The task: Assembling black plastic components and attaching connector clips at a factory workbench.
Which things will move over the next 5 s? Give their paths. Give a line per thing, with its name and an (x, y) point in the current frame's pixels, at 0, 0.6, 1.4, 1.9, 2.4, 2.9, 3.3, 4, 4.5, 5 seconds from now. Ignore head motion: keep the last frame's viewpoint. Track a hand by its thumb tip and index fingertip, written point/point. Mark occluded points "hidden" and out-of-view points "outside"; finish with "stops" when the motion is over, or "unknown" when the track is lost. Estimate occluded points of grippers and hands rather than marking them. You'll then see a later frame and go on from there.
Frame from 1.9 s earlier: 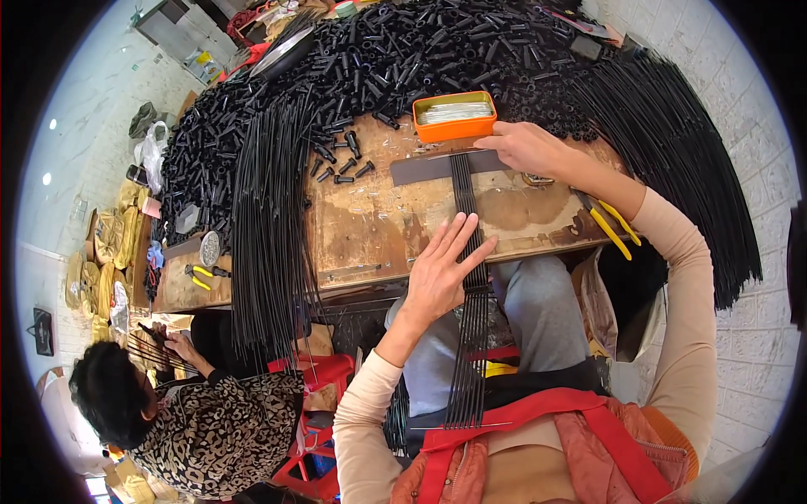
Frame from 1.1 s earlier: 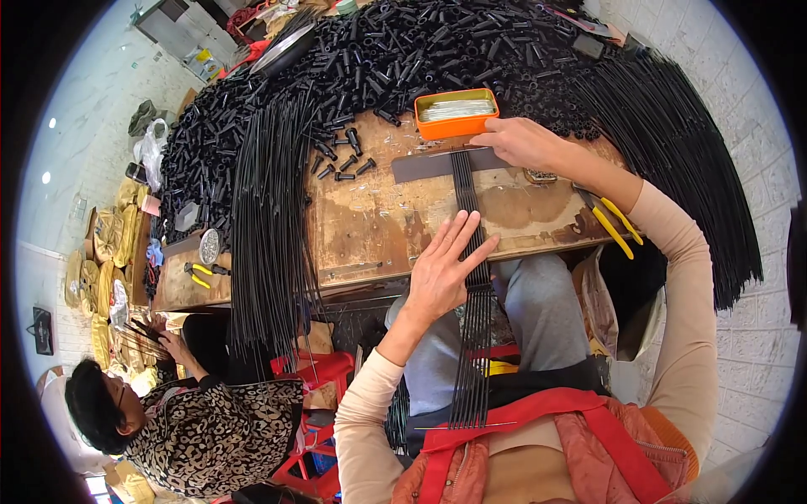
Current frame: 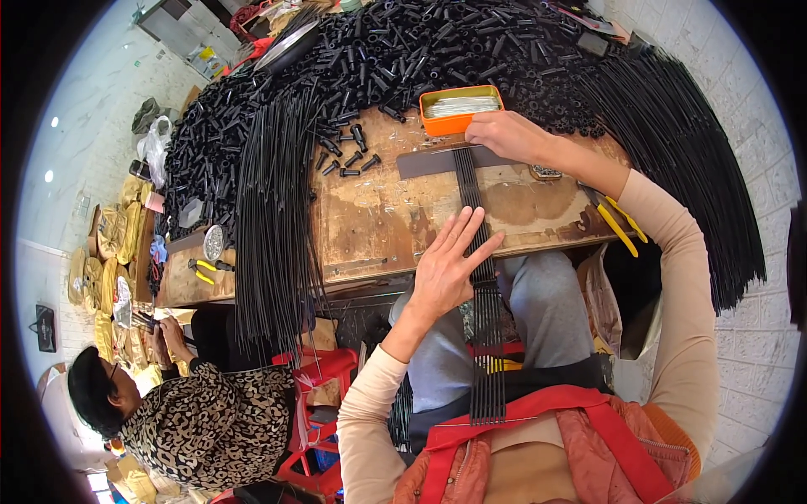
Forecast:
bundle of black umbrella ribs: (485, 287) (482, 279) (561, 298) (472, 195) (526, 281) (506, 320) (507, 321) (488, 296) (492, 293) (487, 315)
black plastic tube runner: hidden hidden hidden hidden hidden hidden hidden hidden (345, 143) (458, 236)
left hand: (480, 266)/(504, 233) (463, 277)/(486, 233) (551, 322)/(554, 330) (483, 276)/(516, 246) (523, 346)/(522, 322) (483, 359)/(486, 341) (484, 302)/(486, 303) (343, 141)/(354, 128) (339, 144)/(341, 134) (494, 247)/(487, 241)
right hand: (477, 141)/(476, 139) (500, 157)/(479, 128) (629, 77)/(562, 109) (505, 203)/(503, 152) (523, 286)/(509, 308) (505, 334)/(493, 329) (500, 335)/(493, 323) (485, 317)/(481, 311) (484, 309)/(481, 303) (503, 310)/(478, 318)

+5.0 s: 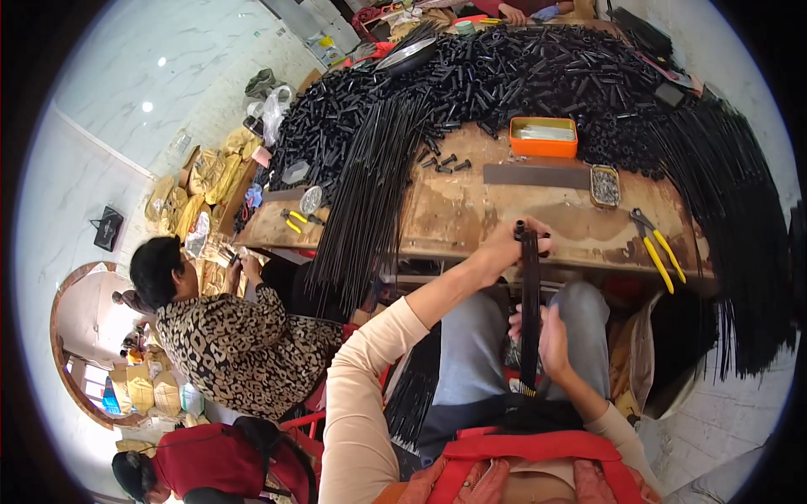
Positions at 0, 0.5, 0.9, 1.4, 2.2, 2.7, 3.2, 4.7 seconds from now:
bundle of black umbrella ribs: (530, 309) (522, 394) (521, 397) (519, 397) (522, 409) (521, 410) (518, 414) (520, 397)
black plastic tube runner: (520, 229) (477, 289) (486, 304) (489, 306) (497, 319) (499, 321) (497, 323) (498, 315)
black plastic flanged cap: (540, 236) (441, 291) (464, 320) (464, 322) (465, 331) (464, 344) (458, 347) (465, 341)
left hand: (547, 245)/(543, 241) (476, 283)/(476, 273) (482, 304)/(487, 296) (484, 310)/(489, 290) (490, 324)/(498, 316) (472, 327)/(497, 316) (490, 343)/(495, 320) (489, 332)/(497, 311)
right hand: (544, 307)/(522, 312) (513, 358)/(511, 355) (513, 364)/(511, 362) (511, 359)/(511, 361) (513, 370)/(513, 372) (511, 370)/(512, 370) (508, 380)/(508, 376) (512, 355)/(510, 349)

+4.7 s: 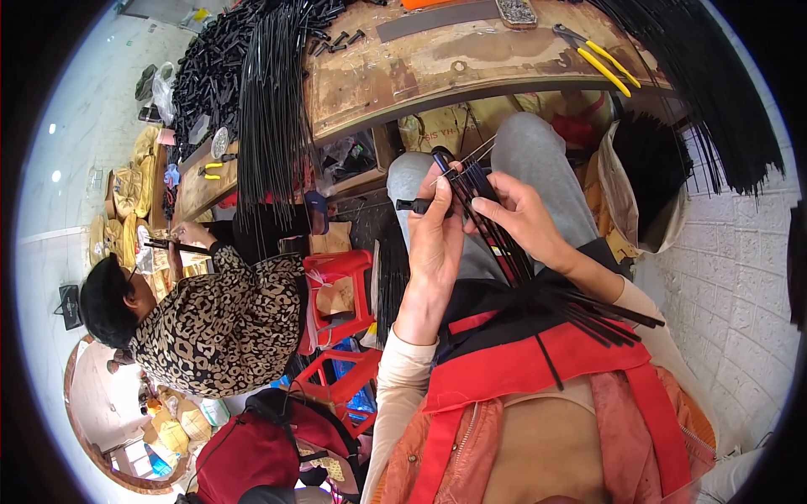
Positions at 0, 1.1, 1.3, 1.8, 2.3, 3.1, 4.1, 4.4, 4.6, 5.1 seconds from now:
black plastic tube runner: (444, 164) (459, 172) (464, 177) (470, 175) (469, 167) hidden hidden hidden hidden hidden
black plastic flanged cap: (417, 205) (437, 202) (441, 204) (444, 206) (422, 167) (452, 138) (453, 143) (450, 145) (445, 150) (451, 143)
left hand: (440, 184)/(442, 162) (447, 186)/(470, 176) (454, 193)/(482, 181) (464, 194)/(489, 174) (447, 140)/(458, 114) (465, 155)/(453, 135) (460, 158)/(457, 136) (461, 179)/(437, 139) (462, 186)/(424, 139) (464, 187)/(458, 156)
right hand: (476, 204)/(472, 200) (490, 215)/(478, 209) (495, 215)/(482, 212) (499, 216)/(482, 205) (497, 208)/(480, 196) (493, 204)/(479, 193) (493, 201)/(477, 189) stops

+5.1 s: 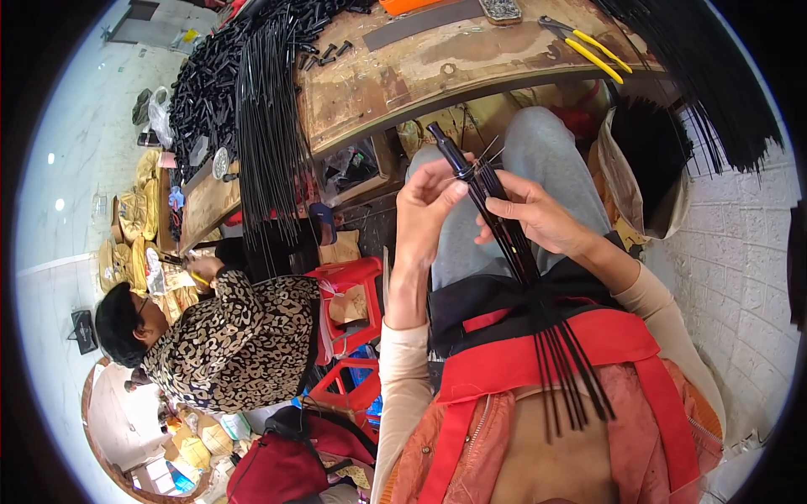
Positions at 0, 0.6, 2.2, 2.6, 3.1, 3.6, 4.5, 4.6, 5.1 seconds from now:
bundle of black umbrella ribs: (517, 252) (459, 221) (449, 227) (435, 191) (447, 203) (449, 203) (437, 210) (439, 209) (430, 205)
black plastic flanged cap: (448, 149) (414, 155) (393, 159) (412, 135) (412, 133) (411, 137) (407, 153) stops
left hand: (465, 194)/(456, 162) (435, 193)/(432, 164) (415, 179)/(421, 149) (452, 174)/(440, 155) (454, 172)/(440, 158) (455, 173)/(444, 156) (460, 178)/(450, 170) (458, 178)/(450, 170) (455, 182)/(452, 169)
right hand: (490, 204)/(471, 194) (467, 205)/(460, 194) (457, 206)/(445, 202) (463, 196)/(460, 186) (462, 187)/(459, 181) (456, 191)/(457, 185) (463, 195)/(458, 185) (462, 194)/(459, 186) (464, 191)/(445, 190)

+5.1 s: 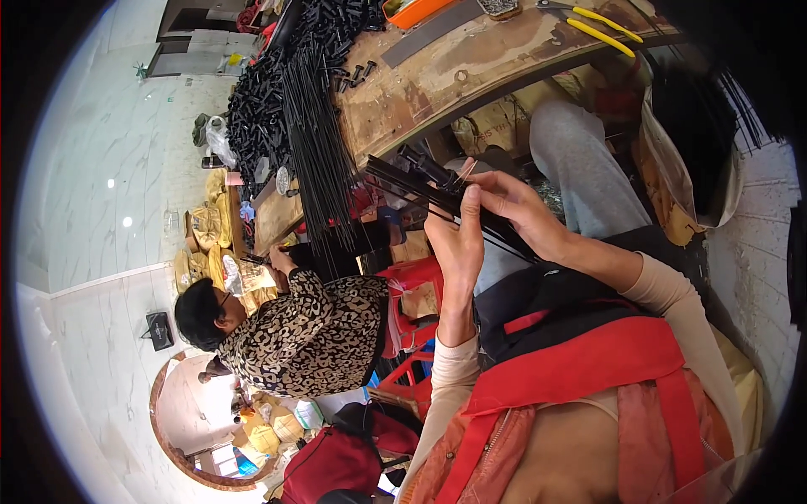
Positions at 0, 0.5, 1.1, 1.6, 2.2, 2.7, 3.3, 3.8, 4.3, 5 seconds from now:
bundle of black umbrella ribs: (454, 208) (468, 203) (511, 195) (489, 196) (491, 203) (487, 205) (494, 197) (485, 198) (482, 199) (496, 200)
black plastic flanged cap: (426, 165) (447, 174) (500, 156) (475, 155) (486, 163) (479, 162) (496, 160) (487, 161) (481, 159) (500, 160)
yellow-handled pliers: (591, 24) (591, 24) outside (574, 188) (569, 199) (534, 195) (553, 208) (535, 215) (538, 213) (555, 223)
left hand: (472, 186)/(472, 173) (483, 183)/(498, 183) (531, 190)/(532, 171) (522, 187)/(526, 167) (522, 198)/(530, 165) (516, 203)/(524, 160) (528, 198)/(536, 160) (514, 203)/(533, 161) (511, 200)/(530, 186) (530, 200)/(540, 200)
right hand: (484, 192)/(469, 192) (490, 196)/(469, 189) (587, 25)/(592, 8) (610, 194)/(580, 159) (613, 190)/(570, 157) (595, 176)/(545, 150) (614, 209)/(603, 171) (608, 241)/(614, 220) (575, 192)/(606, 247) (583, 192)/(640, 236)

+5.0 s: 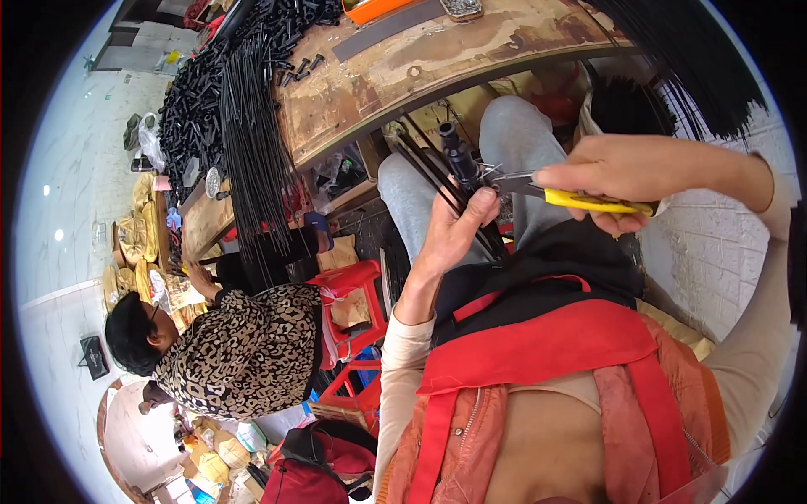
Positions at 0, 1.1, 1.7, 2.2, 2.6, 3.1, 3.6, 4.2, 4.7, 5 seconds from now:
bundle of black umbrella ribs: (450, 189) (441, 190) (442, 192) (441, 198) (440, 201) (432, 211) (440, 211) (440, 210) (429, 173) (427, 163)
black plastic flanged cap: (456, 150) (439, 153) (442, 148) (439, 156) (442, 162) (429, 173) (438, 173) (446, 177) (422, 144) (418, 132)
yellow-handled pliers: (549, 190) (527, 161) (527, 173) (528, 183) (534, 205) (512, 217) (527, 186) (525, 214) (467, 19) (460, 20)
left hand: (487, 188)/(494, 190) (475, 188)/(474, 188) (475, 187)/(474, 184) (472, 187)/(473, 156) (465, 193)/(484, 168) (464, 204)/(476, 182) (473, 210)/(483, 184) (474, 220)/(471, 196) (451, 156)/(450, 139) (450, 144)/(454, 137)
right hand: (543, 178)/(595, 219) (549, 168)/(499, 132) (548, 198)/(529, 151) (553, 217)/(531, 172) (559, 239)/(533, 201) (518, 221)/(517, 229) (543, 203)/(522, 165) (524, 223)/(557, 251) (491, 18)/(483, 14) (480, 10)/(473, 8)

